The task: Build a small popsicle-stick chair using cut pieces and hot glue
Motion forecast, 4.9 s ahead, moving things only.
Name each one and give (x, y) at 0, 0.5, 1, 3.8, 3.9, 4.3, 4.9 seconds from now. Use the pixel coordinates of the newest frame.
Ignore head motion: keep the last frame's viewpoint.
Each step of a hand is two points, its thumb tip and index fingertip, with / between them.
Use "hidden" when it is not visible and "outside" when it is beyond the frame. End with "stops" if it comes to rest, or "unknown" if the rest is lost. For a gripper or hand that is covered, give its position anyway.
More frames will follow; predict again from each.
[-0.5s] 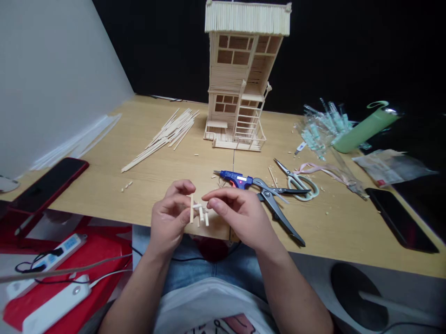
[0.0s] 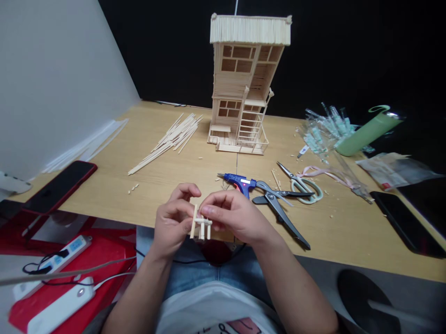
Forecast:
small wooden chair frame: (201, 225) (192, 186) (187, 189) stops
thin wooden stick: (276, 181) (276, 181) (276, 181) (277, 174) (276, 176) (277, 171) (279, 169)
left hand: (202, 220)/(198, 219) (174, 185)/(173, 183) (180, 187)/(182, 185) (161, 180)/(158, 179) (162, 179)/(160, 179) (160, 180)/(161, 181) (129, 195)/(128, 195)
right hand: (199, 213)/(200, 218) (196, 179)/(195, 183) (191, 184)/(190, 187) (278, 179)/(280, 183) (278, 180)/(280, 185) (281, 177)/(283, 180) (284, 173)/(287, 176)

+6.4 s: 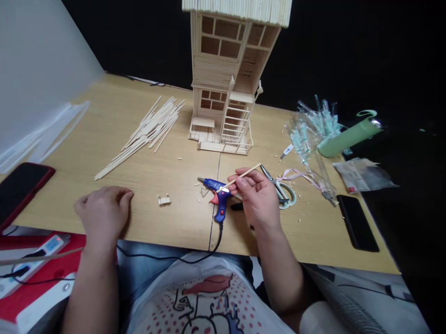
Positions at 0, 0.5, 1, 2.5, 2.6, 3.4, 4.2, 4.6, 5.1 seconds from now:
thin wooden stick: (242, 176) (231, 209) (224, 200) (248, 202) (249, 203) (260, 206) (160, 192) (165, 192) (164, 195)
black-handled cutting pliers: (239, 207) (239, 207) (253, 211) (249, 225) (249, 225) (257, 225) (286, 208) (288, 218) (286, 217)
left hand: (130, 190)/(128, 193) (212, 223)/(214, 224) (213, 213)/(213, 214) (234, 211)/(234, 213) (235, 212)/(235, 214) (246, 213)/(248, 218) (162, 191)/(162, 192) (166, 194)/(165, 192) (164, 196)/(163, 193)
right hand: (236, 178)/(237, 173) (223, 211)/(225, 207) (254, 233)/(263, 192) (243, 241)/(243, 243) (244, 240)/(244, 244) (248, 237)/(252, 246) (271, 218)/(277, 225) (273, 227)/(278, 234) (271, 226)/(277, 232)

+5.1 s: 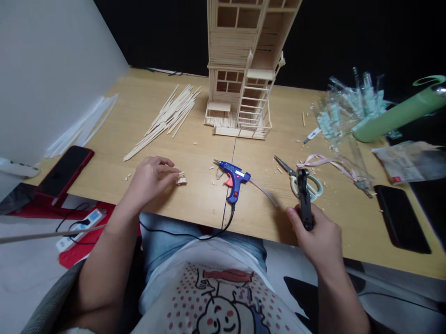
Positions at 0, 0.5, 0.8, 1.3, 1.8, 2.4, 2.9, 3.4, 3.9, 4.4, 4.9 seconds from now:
thin wooden stick: (180, 173) (180, 174) (178, 168) (206, 168) (206, 168) (232, 174) (246, 176) (258, 178) (179, 171) stops
black-handled cutting pliers: (305, 199) (306, 199) (302, 196) (280, 191) (226, 191) (242, 190) (253, 193) (261, 194) (293, 194) (293, 210) (296, 210)
left hand: (180, 174)/(179, 172) (181, 174)/(179, 173) (179, 170)/(179, 170) (210, 171)/(211, 171) (211, 167)/(209, 169) (231, 175)/(230, 175) (245, 177)/(243, 178) (255, 179)/(255, 181) (182, 167)/(183, 168) (179, 171)/(179, 173) (182, 173)/(180, 173)
right hand: (287, 208)/(294, 216) (287, 209)/(294, 217) (286, 206)/(295, 211) (268, 204)/(261, 207) (221, 201)/(216, 215) (234, 203)/(230, 206) (243, 204)/(245, 212) (248, 202)/(251, 212) (275, 199)/(275, 218) (274, 219)/(274, 230) (277, 218)/(277, 229)

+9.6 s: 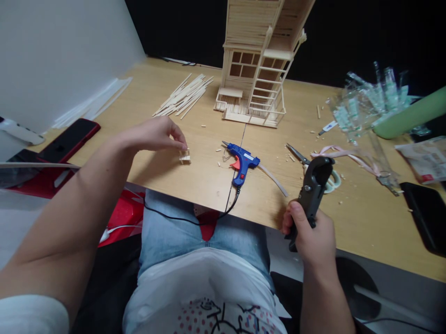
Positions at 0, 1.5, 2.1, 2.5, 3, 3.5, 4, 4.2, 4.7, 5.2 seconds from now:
thin wooden stick: (187, 150) (191, 138) (232, 204) (240, 165) (227, 157) (214, 157) stops
black-handled cutting pliers: (313, 192) (316, 189) (286, 153) (293, 151) (293, 166) stops
small white-handled blade: (328, 127) (328, 127) (328, 127) (328, 127) (325, 129) (328, 117) (219, 166) (220, 165) (220, 164) (218, 168)
left hand: (188, 150)/(185, 150) (193, 139)/(189, 141) (233, 204)/(233, 209) (244, 160)/(244, 174) (227, 157)/(230, 163) (214, 157)/(217, 160) (209, 157)/(212, 163) (210, 157)/(213, 163) (211, 155)/(215, 158) (210, 156)/(212, 159)
right hand: (290, 202)/(287, 214) (299, 199)/(293, 208) (279, 166)/(298, 162) (278, 161)/(304, 148) (324, 129)/(327, 125) (320, 113)/(315, 113) (218, 158)/(212, 163) (218, 159)/(211, 164) (219, 155)/(214, 165) (214, 165)/(217, 175)

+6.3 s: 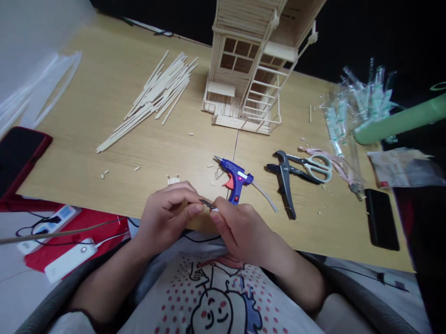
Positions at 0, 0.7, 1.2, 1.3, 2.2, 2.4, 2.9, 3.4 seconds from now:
left hand: (208, 207)/(208, 213) (201, 205)/(201, 210) (200, 201)/(203, 203) (203, 202)/(206, 204) (206, 204)/(205, 207) (206, 201)/(205, 202) (206, 206)/(203, 210) (207, 212)/(203, 220)
right hand: (210, 215)/(216, 224) (203, 213)/(210, 221) (205, 211)/(209, 218) (205, 211)/(206, 217) (208, 209)/(212, 218) (211, 206)/(214, 214) (207, 211)/(212, 218) (209, 219)/(214, 229)

